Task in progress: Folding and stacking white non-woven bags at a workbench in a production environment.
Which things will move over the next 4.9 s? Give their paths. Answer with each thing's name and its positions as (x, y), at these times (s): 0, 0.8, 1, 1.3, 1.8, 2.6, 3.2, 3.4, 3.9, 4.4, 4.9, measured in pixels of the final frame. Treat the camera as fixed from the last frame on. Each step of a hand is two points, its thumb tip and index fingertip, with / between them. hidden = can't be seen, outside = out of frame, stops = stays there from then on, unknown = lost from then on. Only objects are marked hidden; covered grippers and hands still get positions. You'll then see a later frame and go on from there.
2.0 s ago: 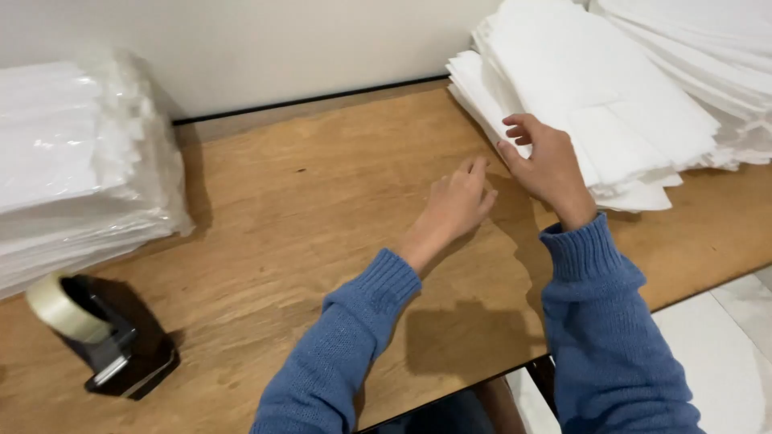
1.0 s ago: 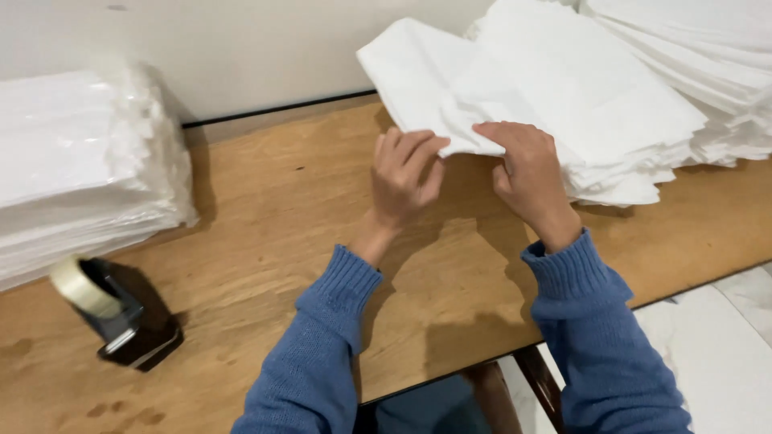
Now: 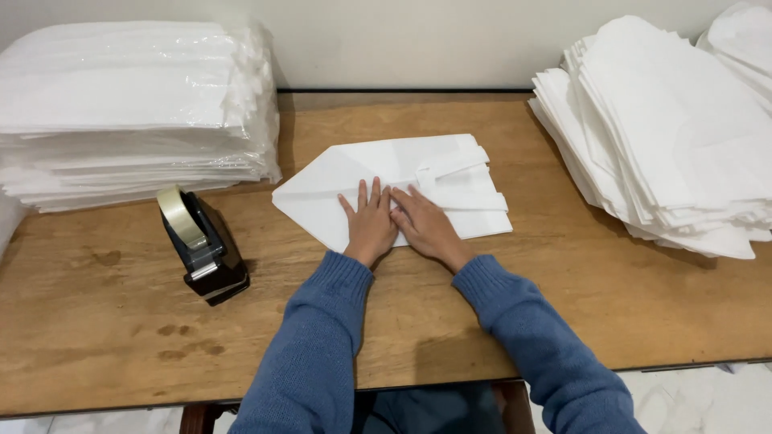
white non-woven bag: (675, 108) (675, 108) (675, 108) (675, 108) (675, 108) (675, 108) (675, 108) (675, 108) (535, 91) (393, 183) (388, 194)
left hand: (393, 214)/(387, 189) (390, 205)/(380, 187) (378, 201)/(356, 177) (375, 206)/(348, 184) (395, 197)/(373, 174) (511, 207)/(501, 184) (601, 201)/(609, 174) (599, 205)/(609, 180) (499, 110)/(564, 50) (416, 254)/(403, 225) (412, 244)/(409, 218)
right hand: (391, 214)/(390, 194) (490, 167)/(491, 156) (449, 187)/(467, 160) (459, 188)/(482, 168) (468, 183)/(478, 165) (509, 197)/(520, 177) (644, 178)/(696, 156) (641, 187)/(671, 170) (663, 137)/(662, 114) (459, 246)/(454, 227) (452, 214)/(457, 198)

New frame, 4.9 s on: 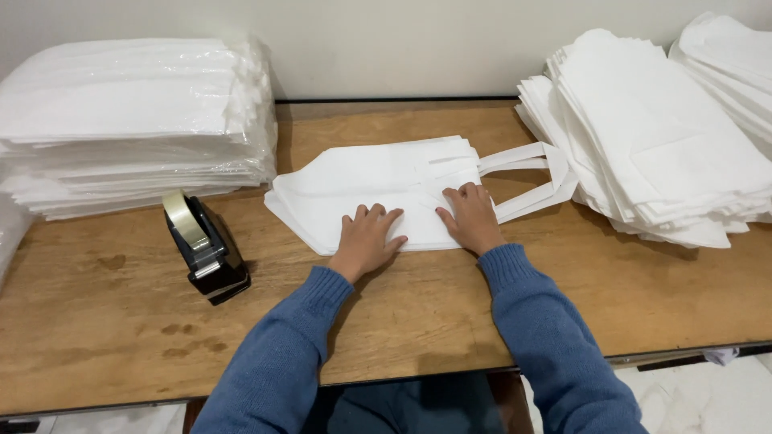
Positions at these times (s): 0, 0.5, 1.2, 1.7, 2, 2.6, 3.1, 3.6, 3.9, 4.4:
white non-woven bag: (380, 193) (379, 195) (382, 196) (401, 189) (401, 189) (401, 189) (401, 189) hidden hidden hidden
white non-woven bag: (654, 115) (654, 115) (654, 115) (654, 115) (654, 115) (667, 122) (524, 60) (376, 180) (378, 189) (377, 194)
left hand: (403, 237)/(400, 213) (396, 229)/(359, 197) (383, 219)/(354, 195) (426, 199)/(399, 164) (575, 178)/(571, 147) (591, 163)/(629, 118) (505, 45)/(510, 52) (359, 228)/(350, 210) (382, 239)/(365, 215) (362, 208)/(337, 186)
right hand: (440, 209)/(445, 195) (439, 212)/(443, 198) (434, 214)/(450, 193) (450, 194)/(463, 173) (576, 169)/(597, 137) (662, 182)/(661, 161) (652, 145)/(642, 116) (469, 226)/(439, 203) (449, 235)/(452, 210) (423, 195)/(438, 170)

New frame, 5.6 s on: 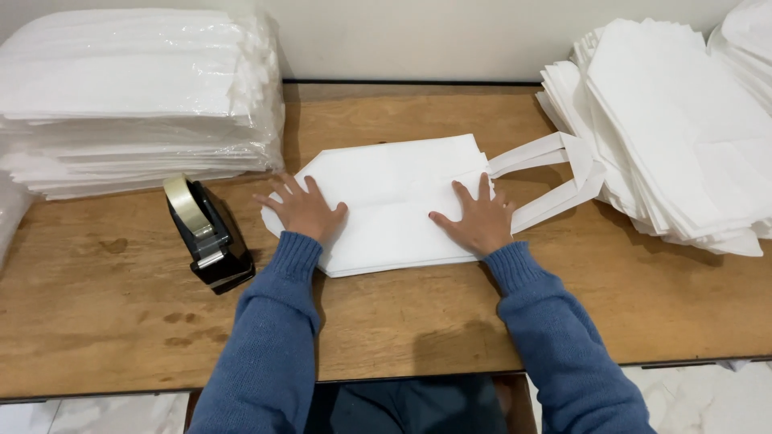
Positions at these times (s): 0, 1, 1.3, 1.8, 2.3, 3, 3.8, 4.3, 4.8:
white non-woven bag: (678, 118) (678, 118) (678, 118) (677, 137) (615, 77) (377, 201) (388, 205) (383, 200) (383, 200)
left hand: (342, 202)/(305, 180) (565, 165)/(570, 116) (636, 197)/(662, 156) (590, 160)/(607, 110) (560, 66)/outside (405, 261)/(384, 219) (372, 209)/(349, 183) (583, 211)/(577, 171) (633, 228)/(665, 192)
right hand: (429, 211)/(457, 185) (606, 149)/(629, 126) (633, 201)/(685, 172) (625, 219)/(666, 178) (733, 178)/(708, 124) (466, 251)/(443, 236) (427, 203)/(443, 179) (625, 187)/(677, 148) (662, 196)/(666, 179)

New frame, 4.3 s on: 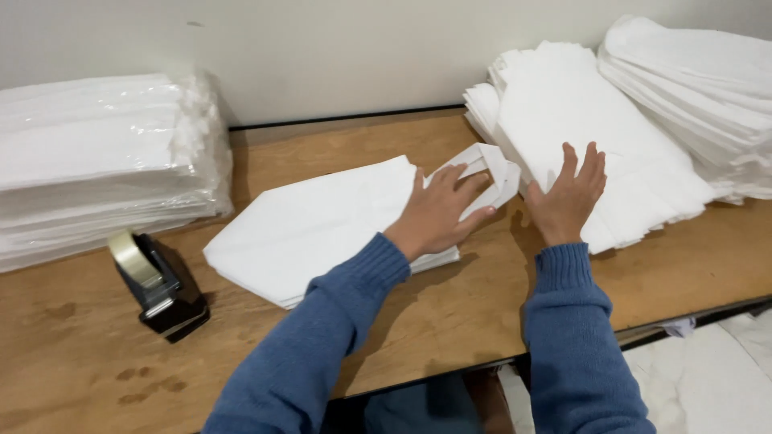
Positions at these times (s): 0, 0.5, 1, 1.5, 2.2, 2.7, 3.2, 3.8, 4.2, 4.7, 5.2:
white non-woven bag: (591, 142) (597, 137) (462, 77) (324, 225) (333, 224) (332, 228) (332, 228) (332, 228) hidden hidden hidden
white non-woven bag: hidden hidden (589, 143) (589, 143) (589, 143) (589, 143) (589, 143) (576, 124) (357, 173) (325, 228) (329, 231)
left hand: (494, 210)/(487, 176) (549, 219)/(567, 185) (477, 178)/(478, 132) (344, 256)/(329, 229) (349, 239)/(332, 215) (489, 226)/(484, 173) (545, 235)/(564, 198) (521, 205)/(544, 158) (377, 192)/(394, 164) (363, 268)/(351, 242) (349, 239)/(337, 216)
right hand: (537, 186)/(568, 147) (572, 189)/(574, 174) (508, 172)/(486, 150) (362, 278)/(361, 236) (350, 239)/(361, 208) (499, 184)/(524, 151) (544, 236)/(569, 193) (586, 156)/(594, 149) (441, 202)/(429, 193) (365, 243)/(369, 223) (353, 236)/(367, 209)

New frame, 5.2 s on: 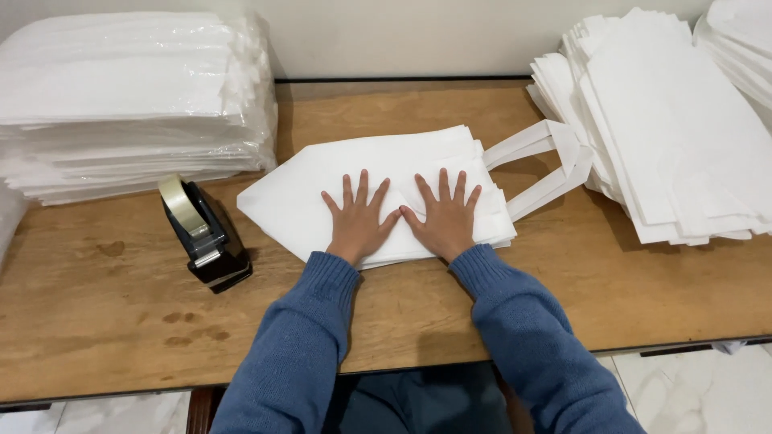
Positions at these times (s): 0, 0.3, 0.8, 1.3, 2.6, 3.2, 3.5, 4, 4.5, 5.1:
white non-woven bag: (675, 118) (675, 118) (700, 118) (724, 100) (372, 195) (385, 195) (385, 195) (385, 195) hidden hidden
white non-woven bag: hidden hidden hidden hidden (684, 125) (684, 125) (690, 127) (431, 45) (364, 191) (368, 193)
left hand: (399, 209)/(386, 183) (402, 191)/(383, 157) (600, 216)/(616, 165) (598, 177)/(652, 110) (387, 202)/(372, 178) (582, 209)/(571, 164) (632, 255)/(629, 215) (502, 130)/(496, 70) (403, 223)/(374, 194) (387, 200)/(370, 175)
right hand: (403, 207)/(419, 179) (462, 184)/(478, 154) (634, 201)/(645, 182) (753, 138)/(752, 143) (402, 195)/(410, 172) (624, 201)/(679, 161) (652, 199)/(662, 186) (548, 163)/(547, 143) (437, 221)/(442, 206) (398, 188)/(404, 170)

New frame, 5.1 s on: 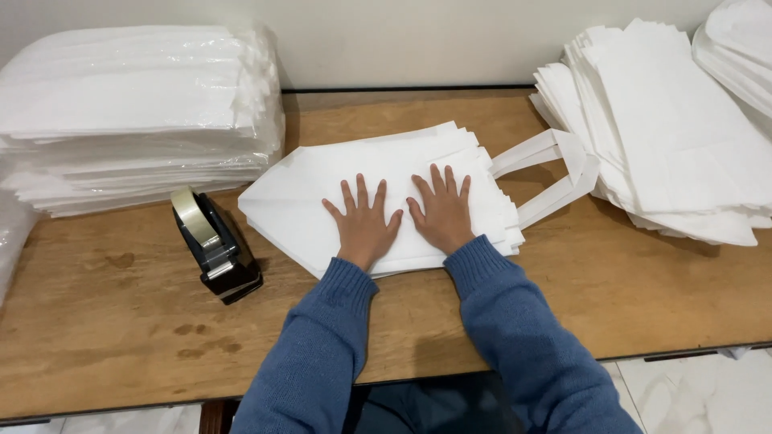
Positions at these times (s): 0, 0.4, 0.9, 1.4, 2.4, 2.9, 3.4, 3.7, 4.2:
white non-woven bag: (682, 118) (682, 118) (682, 118) (692, 82) (379, 203) (381, 194) stops
white non-woven bag: hidden hidden hidden hidden (682, 116) (682, 116) (682, 116) (686, 130) (680, 70)
left hand: (399, 210)/(382, 185) (411, 195)/(396, 173) (635, 219)/(635, 185) (666, 174)/(683, 131) (404, 208)/(400, 185) (430, 193)/(418, 166) (639, 190)/(637, 156) (647, 200)/(649, 166) (602, 164)/(670, 81)
right hand: (410, 198)/(415, 180) (462, 169)/(465, 153) (621, 192)/(669, 169) (720, 166)/(718, 137) (414, 201)/(418, 178) (458, 161)/(465, 147) (642, 151)/(686, 132) (637, 188)/(650, 172) (730, 81)/(717, 77)

